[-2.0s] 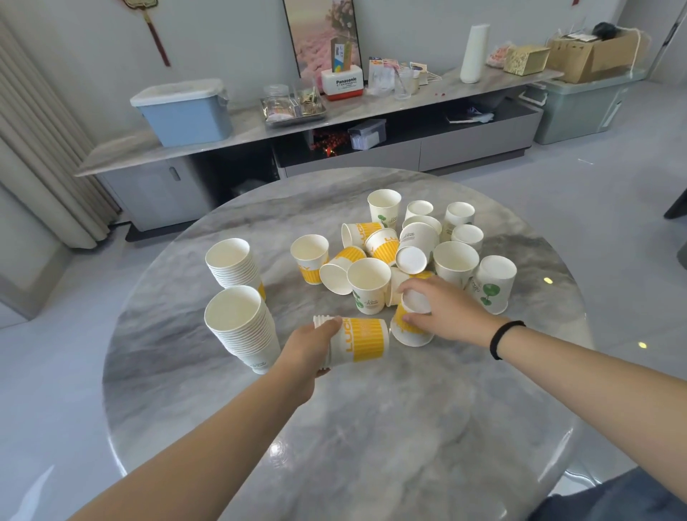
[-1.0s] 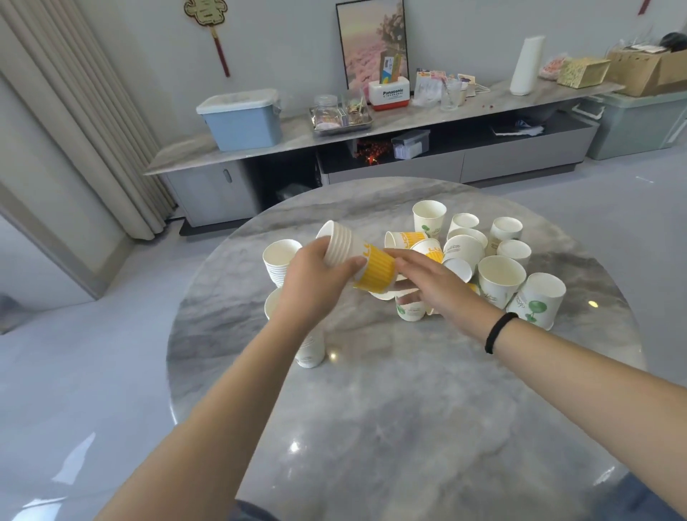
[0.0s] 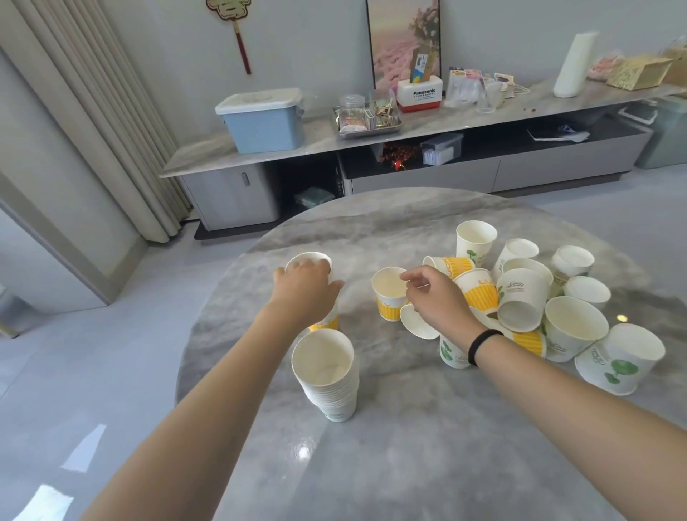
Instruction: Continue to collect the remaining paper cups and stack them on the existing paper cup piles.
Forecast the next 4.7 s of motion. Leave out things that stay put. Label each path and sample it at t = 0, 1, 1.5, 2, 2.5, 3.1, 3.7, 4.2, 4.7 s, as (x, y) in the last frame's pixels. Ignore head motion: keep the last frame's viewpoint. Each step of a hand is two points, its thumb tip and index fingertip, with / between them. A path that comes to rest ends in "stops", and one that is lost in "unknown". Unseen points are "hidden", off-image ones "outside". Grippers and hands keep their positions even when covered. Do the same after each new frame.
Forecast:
yellow paper cup: (390, 293) (405, 279) (416, 266) (425, 324) (422, 300) (414, 287) hidden hidden hidden
yellow paper cup: (420, 321) (428, 316) (443, 315) (482, 348) (444, 324) (419, 307) hidden hidden hidden
yellow paper cup: (478, 289) (478, 289) (478, 289) (478, 289) (473, 290) (463, 303) (408, 282) (406, 288) (405, 278)
yellow paper cup: (448, 267) (448, 267) (448, 267) (448, 267) (448, 267) (448, 267) (448, 267) (436, 269) (416, 247)
left hand: (336, 277)/(320, 272) (399, 292)/(409, 299) (429, 282)/(404, 302) (412, 321)/(405, 346) (435, 312)/(421, 311) (421, 301)/(406, 286) (428, 300)/(374, 257) (425, 302)/(385, 266) (430, 284)/(410, 266)
right hand: (411, 285)/(400, 276) (463, 310)/(456, 307) (471, 281)/(452, 280) (499, 328)/(485, 341) (479, 293)/(478, 290) (453, 283)/(464, 261) (408, 296)/(406, 251) (436, 281)/(432, 250) (408, 261)/(416, 223)

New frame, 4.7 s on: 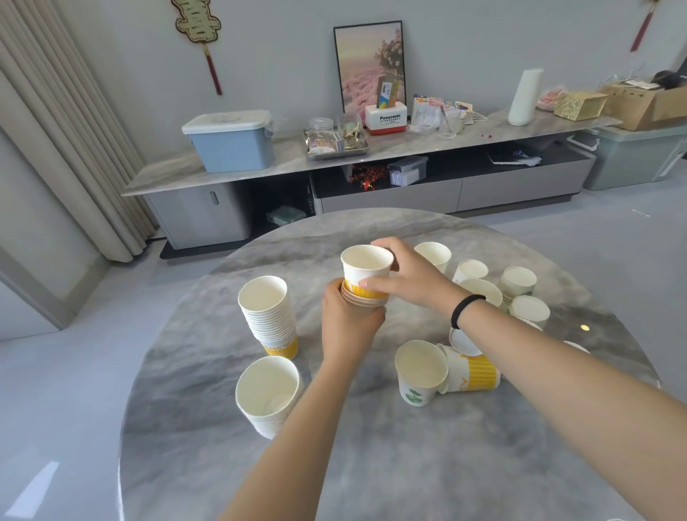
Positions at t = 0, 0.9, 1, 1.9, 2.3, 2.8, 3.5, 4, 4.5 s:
yellow paper cup: (366, 271) (257, 285) (255, 286) hidden hidden hidden hidden hidden hidden
white cup with green leaves: (466, 338) (466, 338) (466, 338) (483, 320) (470, 309) (438, 293) (423, 359) (422, 369) hidden
white cup with green leaves: (521, 341) (521, 341) (521, 341) (521, 341) (521, 341) (508, 346) (479, 347) (443, 335) (422, 357)
left hand: (382, 306)/(362, 289) (285, 296)/(239, 263) (284, 294)/(234, 261) (484, 332)/(467, 296) (485, 324)/(455, 294) (466, 315)/(438, 303) (446, 378)/(401, 327) (433, 391)/(391, 325) (407, 356)/(410, 329)
right hand: (359, 284)/(369, 246) (266, 275)/(271, 255) (266, 271)/(272, 252) (503, 319)/(489, 300) (514, 314)/(488, 304) (503, 363)/(498, 309) (474, 362)/(483, 319) (436, 356)/(437, 300) (435, 374)/(427, 327)

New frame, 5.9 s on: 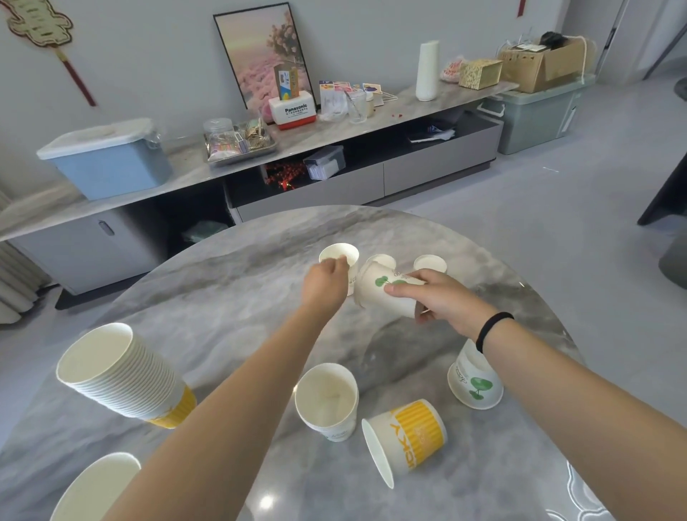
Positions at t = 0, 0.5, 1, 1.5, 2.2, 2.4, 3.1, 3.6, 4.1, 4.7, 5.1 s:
white cup with green leaves: (476, 377) (476, 377) (476, 377) (476, 377) (476, 377) (476, 377) (476, 377) (476, 377) (476, 377) (436, 346) (360, 320)
white cup with green leaves: (340, 261) (345, 285) hidden hidden hidden hidden hidden hidden hidden hidden hidden
white cup with green leaves: (392, 292) (386, 297) (442, 300) (433, 309) (426, 316) (460, 312) (486, 300) (432, 327) (442, 373) (334, 414) hidden
white cup with green leaves: (382, 263) (382, 263) (385, 279) (362, 310) (384, 314) hidden hidden hidden hidden hidden hidden
white cup with green leaves: (429, 265) (429, 265) (429, 265) (429, 265) (429, 265) (429, 265) (394, 278) (355, 311) (379, 308) (296, 302) (329, 375)
left hand: (343, 258)/(348, 268) (344, 261)/(342, 280) (400, 281)/(379, 259) (368, 312)/(373, 286) (385, 291)/(396, 276) (404, 279)/(407, 272) (412, 274)/(400, 265) (390, 265)/(379, 274) (413, 334)/(404, 334) (321, 332)/(306, 310) (340, 393)/(327, 357)
right hand: (384, 287)/(394, 284) (379, 295)/(387, 294) (428, 306)/(440, 299) (421, 320)/(430, 305) (413, 329)/(414, 303) (449, 323)/(447, 304) (475, 314)/(468, 287) (417, 349)/(405, 292) (414, 364)/(414, 322) (427, 347)/(443, 307) (366, 322)/(388, 307)

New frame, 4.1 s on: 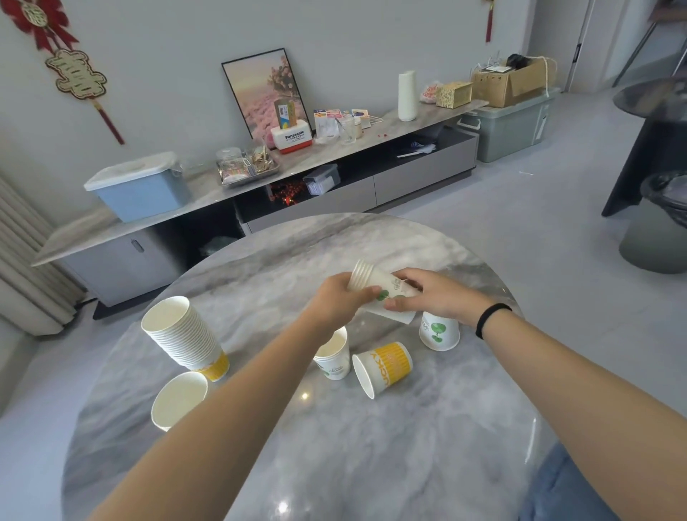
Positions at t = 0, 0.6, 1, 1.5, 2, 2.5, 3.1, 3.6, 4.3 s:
white cup with green leaves: (334, 360) (334, 360) (334, 360) (334, 360) (324, 359) (178, 372) hidden hidden hidden
white cup with green leaves: (439, 330) (401, 297) (346, 279) (319, 322) (318, 323) (158, 315) (182, 371) hidden hidden
white cup with green leaves: (393, 299) (327, 315) hidden hidden hidden hidden hidden hidden hidden
white cup with green leaves: (361, 276) (301, 274) (325, 329) hidden hidden hidden hidden hidden hidden
left hand: (380, 284)/(375, 287) (318, 284)/(308, 273) (334, 330)/(325, 310) (312, 312)/(285, 293) (297, 326)/(307, 312) (98, 320)/(132, 295) (131, 380)/(163, 372) (147, 371)/(159, 351) (349, 389)/(354, 364)
right hand: (382, 305)/(384, 282) (393, 298)/(405, 272) (348, 278)/(365, 273) (330, 332)/(316, 302) (323, 323)/(314, 298) (161, 313)/(165, 284) (170, 368)/(169, 366) (224, 354)/(231, 355) (362, 369)/(366, 352)

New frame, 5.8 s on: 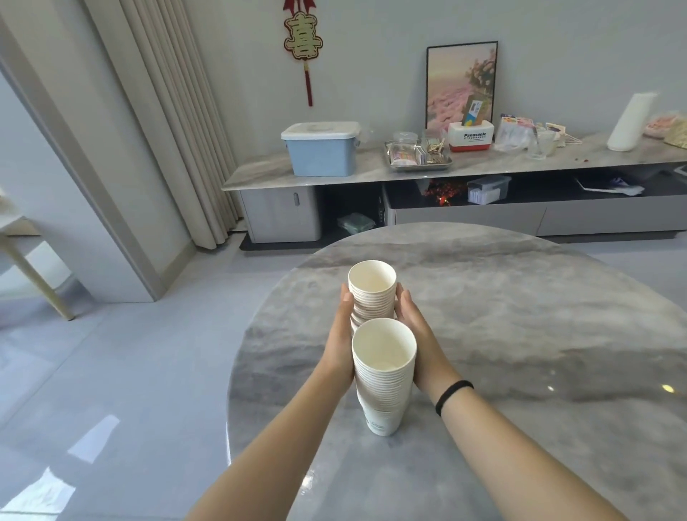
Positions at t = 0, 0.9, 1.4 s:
tall stack of yellow paper cups: (372, 294) (297, 276) (296, 277)
tall stack of white leaf-print cups: (384, 373) (298, 346) (297, 348)
left hand: (383, 280)/(384, 274) (267, 286)/(289, 281) (256, 288)/(276, 285)
right hand: (399, 315)/(391, 306) (315, 282)/(310, 276) (311, 287)/(309, 287)

